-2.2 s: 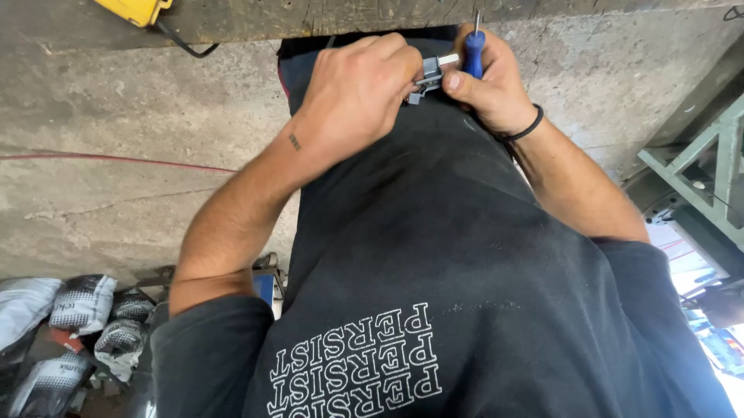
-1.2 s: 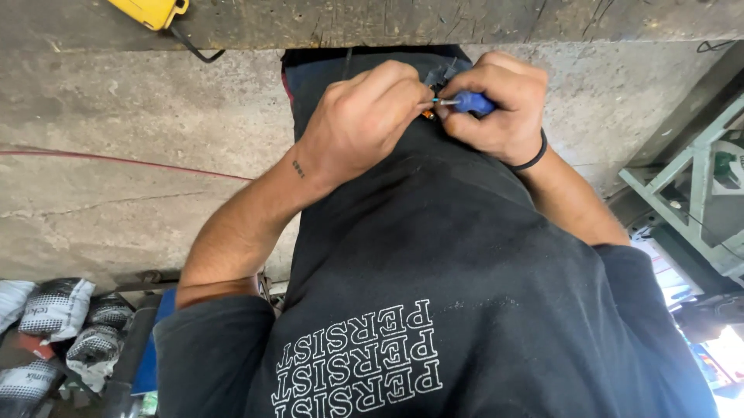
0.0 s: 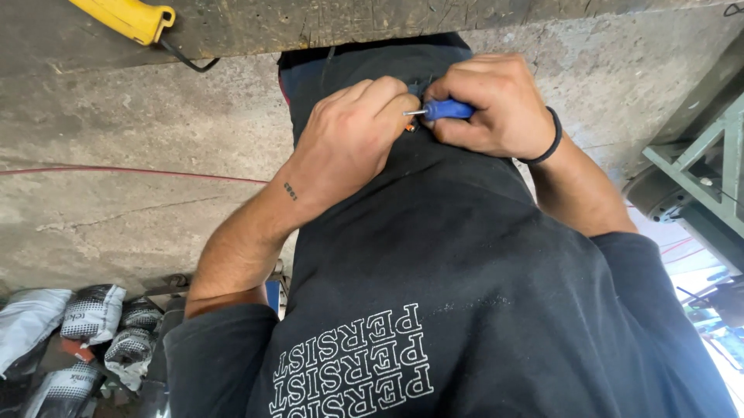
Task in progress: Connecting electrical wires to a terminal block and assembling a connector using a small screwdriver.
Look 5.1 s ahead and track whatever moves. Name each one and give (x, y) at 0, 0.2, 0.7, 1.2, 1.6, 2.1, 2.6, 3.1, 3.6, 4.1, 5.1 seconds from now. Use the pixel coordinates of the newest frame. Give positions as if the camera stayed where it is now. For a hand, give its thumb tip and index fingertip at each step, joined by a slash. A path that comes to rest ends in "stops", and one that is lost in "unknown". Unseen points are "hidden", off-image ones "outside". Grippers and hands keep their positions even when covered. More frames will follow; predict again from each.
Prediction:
small blue-handled screwdriver: (443, 110) (442, 117) (446, 120) (446, 125) (442, 126) (458, 55) (444, 18) (463, 38) (472, 116) (458, 113) (457, 145)
grey three-pin plug insert: (418, 93) (420, 96) (417, 90) (420, 87) (416, 86) (419, 87) (418, 60) (418, 73) (420, 113) (424, 133) (416, 139)
black power cable with stripped wires: hidden hidden (416, 110) (415, 113) (413, 110) (403, 94) (410, 73) (407, 84) (404, 117) (369, 139) (397, 142)
left hand: (407, 109)/(409, 111) (405, 114)/(404, 122) (407, 106)/(403, 107) (409, 107)/(404, 106) (406, 107)/(400, 106) (392, 97)/(395, 96) (401, 72)/(402, 71) (398, 82)/(397, 81) (406, 123)/(396, 122) (401, 141)/(403, 134) (386, 149)/(384, 143)
right hand: (435, 112)/(435, 104) (429, 123)/(432, 106) (426, 124)/(422, 98) (438, 131)/(423, 105) (438, 126)/(421, 106) (456, 79)/(406, 62) (435, 32)/(427, 54) (436, 51)/(440, 61) (438, 96)/(453, 97) (437, 160)/(419, 111) (417, 167)/(421, 116)

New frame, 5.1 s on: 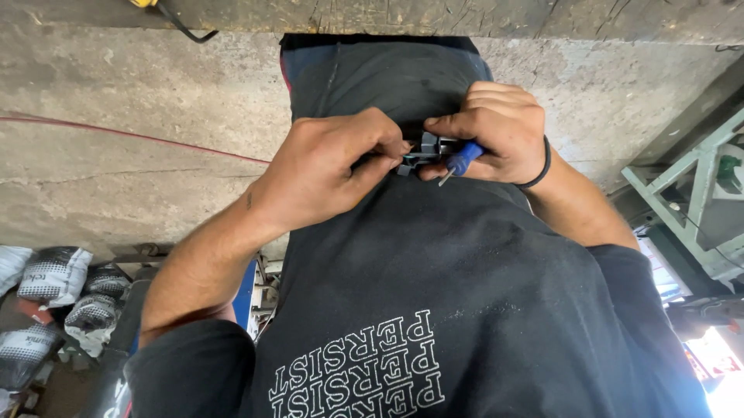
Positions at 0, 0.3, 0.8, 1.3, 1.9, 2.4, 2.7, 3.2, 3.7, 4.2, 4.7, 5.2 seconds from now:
small blue-handled screwdriver: (463, 159) (457, 151) (454, 145) (452, 142) (455, 137) (453, 135) (451, 128) (447, 23) outside outside (466, 3) hidden
grey three-pin plug insert: (424, 149) (421, 146) (418, 143) (417, 139) (418, 133) (418, 132) (417, 129) (416, 38) outside outside outside outside
black power cable with stripped wires: (406, 151) (406, 153) (365, 141) (402, 145) (403, 136) (406, 136) (408, 133) (395, 37) outside outside outside outside
left hand: (394, 155)/(394, 150) (379, 146)/(383, 156) (394, 144)/(367, 141) (397, 140)/(363, 151) (398, 130)/(382, 137) (401, 129)/(368, 142) (398, 126)/(365, 142) (397, 41)/(412, 17) outside outside outside outside
right hand: (421, 175)/(431, 125) (416, 173)/(425, 124) (418, 172)/(421, 120) (420, 166)/(423, 117) (418, 158)/(427, 112) (421, 160)/(425, 112) (420, 153)/(420, 109) (417, 60)/(425, 8) (417, 4)/outside (463, 15)/outside (461, 17)/outside (453, 13)/(466, 16)

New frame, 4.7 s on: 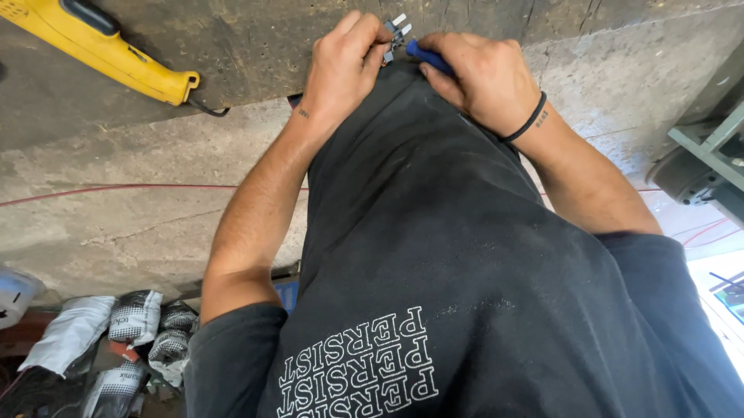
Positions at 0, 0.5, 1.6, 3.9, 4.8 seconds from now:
small blue-handled screwdriver: (425, 55) hidden hidden hidden (454, 12)
grey three-pin plug insert: (393, 37) (394, 39) (392, 36) (406, 29) (410, 29)
left hand: (381, 43)/(381, 43) (378, 44)/(386, 35) (369, 60)/(391, 34) (395, 30)/(389, 30) (400, 28)/(393, 30)
right hand: (423, 68)/(422, 45) (418, 62)/(430, 62) (404, 62)/(374, 42) unknown

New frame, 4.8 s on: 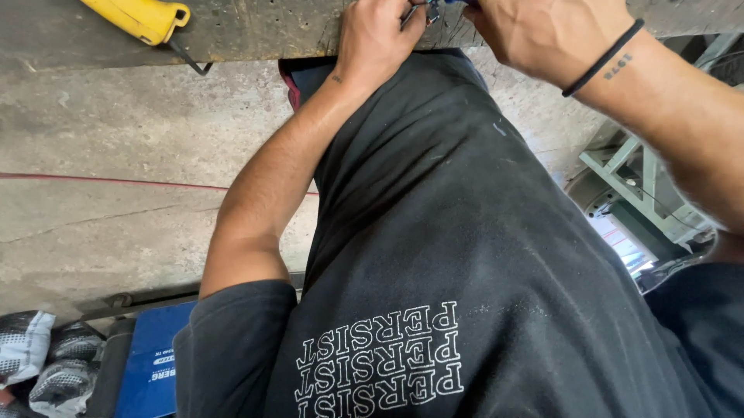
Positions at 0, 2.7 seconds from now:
right hand: (528, 79)/(533, 56) (451, 16)/(499, 16)

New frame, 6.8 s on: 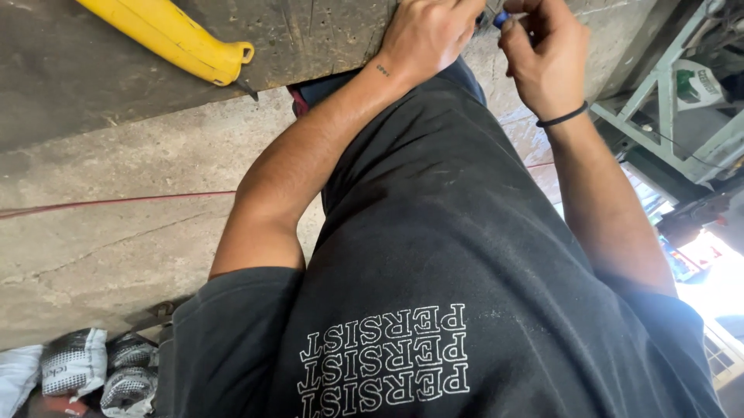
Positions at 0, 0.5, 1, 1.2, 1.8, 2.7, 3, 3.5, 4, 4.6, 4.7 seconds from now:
small blue-handled screwdriver: (502, 19) (496, 11) outside outside outside (613, 21) (601, 29) (571, 39) (577, 39) (592, 41) (586, 36)
grey three-pin plug insert: (480, 19) (501, 20) (525, 22) (537, 23) (588, 33) outside outside (536, 11) (546, 20) (597, 22) (588, 25)
black power cable with stripped wires: hidden hidden hidden (501, 32) (543, 42) (498, 66) (484, 60) (506, 58) (513, 64) hidden hidden
right hand: (508, 21)/(508, 14) (524, 22)/(499, 21) outside/(540, 5) (565, 16)/outside (607, 22)/(580, 5) unknown

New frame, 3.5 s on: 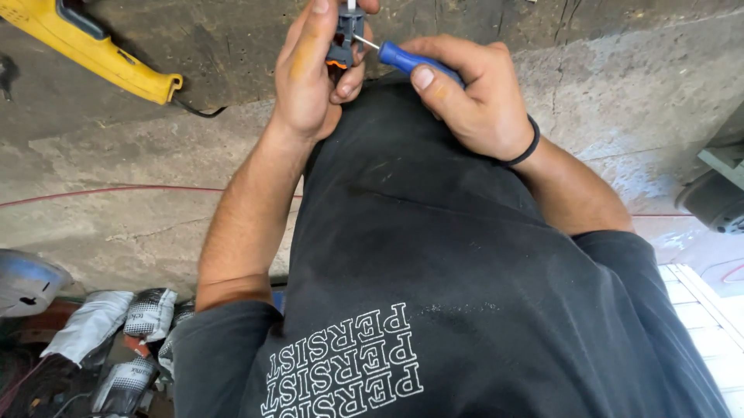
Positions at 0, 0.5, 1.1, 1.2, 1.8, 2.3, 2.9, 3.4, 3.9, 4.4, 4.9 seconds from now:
small blue-handled screwdriver: (407, 60) (414, 61) (425, 62) (405, 57) (427, 68) (424, 59) (429, 71) (439, 70) (442, 60) (419, 97) outside
grey three-pin plug insert: (348, 33) (349, 41) (361, 42) (366, 45) (371, 38) (371, 29) (363, 43) (377, 52) (372, 46) (372, 34) outside
black power cable with stripped wires: (335, 77) (335, 83) hidden hidden hidden hidden hidden hidden hidden hidden (357, 72)
left hand: (323, 0)/(370, 11) (327, 11)/(372, 20) (344, 30)/(374, 29) (351, 32)/(380, 36) (347, 8)/(389, 20) (348, 9)/(388, 9) (364, 60)/(371, 13) (372, 65)/(389, 29) (368, 54)/(385, 23) (352, 51)/(384, 1) (322, 10)/outside
right hand: (416, 69)/(401, 55) (422, 71)/(409, 58) (421, 74)/(410, 56) (417, 55)/(417, 39) (434, 79)/(419, 64) (441, 67)/(416, 79) (442, 63)/(414, 98) (444, 70)/(439, 63) (427, 77)/(435, 26) (386, 96)/(384, 85) outside

